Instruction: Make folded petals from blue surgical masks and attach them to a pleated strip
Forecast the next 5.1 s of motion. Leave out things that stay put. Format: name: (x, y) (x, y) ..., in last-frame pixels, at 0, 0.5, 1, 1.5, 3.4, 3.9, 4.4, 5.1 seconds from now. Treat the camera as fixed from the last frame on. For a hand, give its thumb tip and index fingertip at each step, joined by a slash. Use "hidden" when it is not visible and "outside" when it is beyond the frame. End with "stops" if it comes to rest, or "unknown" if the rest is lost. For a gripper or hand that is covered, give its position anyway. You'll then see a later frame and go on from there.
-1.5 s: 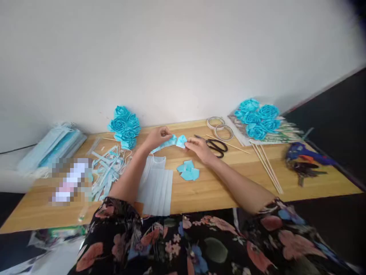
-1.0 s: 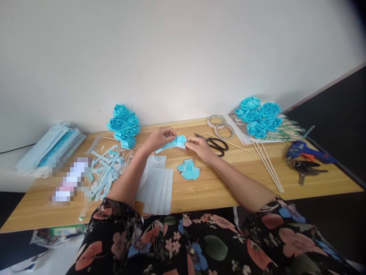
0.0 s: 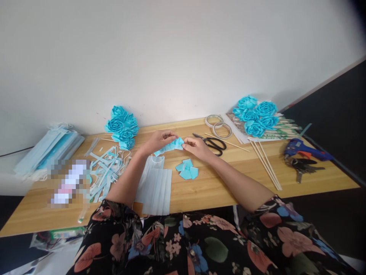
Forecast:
pleated blue petal strip: (170, 147) (171, 146) (178, 146) (176, 143) (165, 139) stops
left hand: (176, 138)/(177, 140) (176, 139)/(178, 135) (181, 140)/(184, 133) (179, 136)/(180, 136) unknown
right hand: (182, 146)/(185, 149) (183, 143)/(183, 149) (180, 147)/(179, 144) (184, 142)/(183, 142) (188, 134)/(184, 140) (186, 136)/(184, 140) (202, 132)/(200, 133) (213, 136)/(214, 139)

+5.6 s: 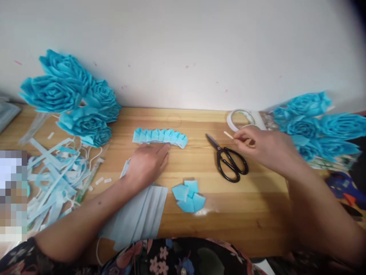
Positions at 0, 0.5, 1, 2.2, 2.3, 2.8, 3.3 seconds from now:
wooden skewer: (266, 153) (209, 114) (206, 114) stops
right hand: (234, 139)/(235, 139) (186, 125)/(184, 128) (183, 127)/(180, 132) (182, 126)/(178, 131) (182, 127)/(177, 132) (183, 127)/(179, 133) (183, 125)/(180, 129)

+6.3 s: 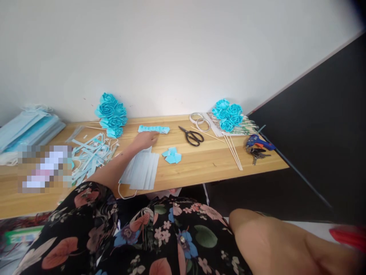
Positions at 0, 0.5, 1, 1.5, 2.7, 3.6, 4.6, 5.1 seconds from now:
flat pale surgical mask: (141, 169) (141, 169) (141, 169) (133, 157) (128, 152) stops
folded blue petal: hidden hidden hidden hidden (174, 138) (163, 134) (163, 137) (162, 138)
left hand: (155, 138)/(157, 133) (155, 139)/(157, 133) (147, 144)/(151, 137) (144, 161)/(147, 155) (171, 136)/(175, 147) (163, 137)/(162, 142) (163, 137)/(163, 139) (161, 137)/(159, 140)

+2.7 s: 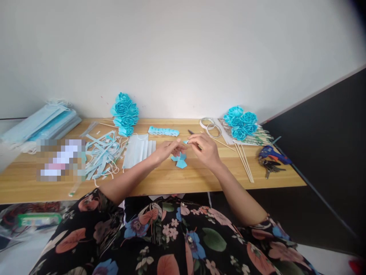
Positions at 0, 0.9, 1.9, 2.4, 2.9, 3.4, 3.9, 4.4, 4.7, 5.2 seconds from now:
folded blue petal: (185, 142) (173, 137) (173, 140) (172, 141) (174, 141) (174, 140) (174, 141) (174, 142) (172, 142) (166, 138)
left hand: (182, 141)/(185, 152) (173, 140)/(172, 145) (173, 140)/(173, 142) (171, 140)/(169, 143) (173, 141)/(173, 144) (174, 142)/(174, 144) (173, 141)/(172, 144) (173, 141)/(172, 145) (171, 138)/(170, 142) (164, 133)/(163, 138)
right hand: (193, 143)/(188, 145) (177, 140)/(175, 134) (174, 142)/(173, 134) (179, 139)/(179, 142) (176, 142)/(177, 147) (176, 143)/(178, 147) (176, 143)/(177, 148) (177, 143)/(178, 149) (178, 143)/(177, 148) (176, 144)/(173, 144)

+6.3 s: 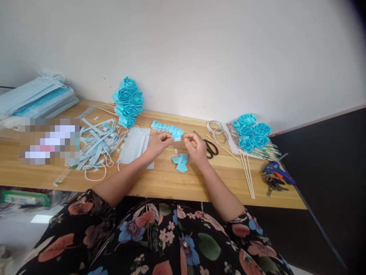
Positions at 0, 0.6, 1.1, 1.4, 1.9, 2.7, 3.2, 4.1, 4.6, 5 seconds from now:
left hand: (174, 139)/(170, 143) (176, 143)/(174, 147) (176, 143)/(174, 146) (176, 142)/(173, 146) (176, 141)/(171, 144) (175, 140)/(170, 144) (171, 136)/(169, 137) (174, 143)/(176, 146) stops
right hand: (185, 140)/(183, 140) (179, 144)/(179, 147) (180, 144)/(178, 147) (181, 143)/(177, 146) (184, 139)/(181, 141) (182, 142)/(182, 146) stops

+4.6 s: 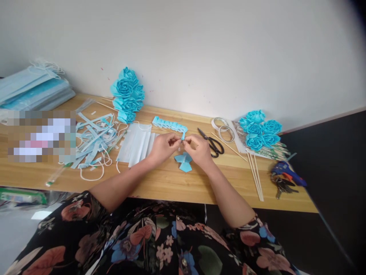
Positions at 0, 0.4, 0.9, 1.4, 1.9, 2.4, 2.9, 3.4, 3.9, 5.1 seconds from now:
left hand: (179, 141)/(179, 145) (178, 141)/(179, 146) (176, 134)/(177, 135) (181, 138)/(176, 141) (181, 139)/(176, 142) (180, 137)/(176, 141) (179, 140)/(180, 145) (179, 139)/(179, 143) (179, 141)/(179, 145) (179, 137)/(175, 142)

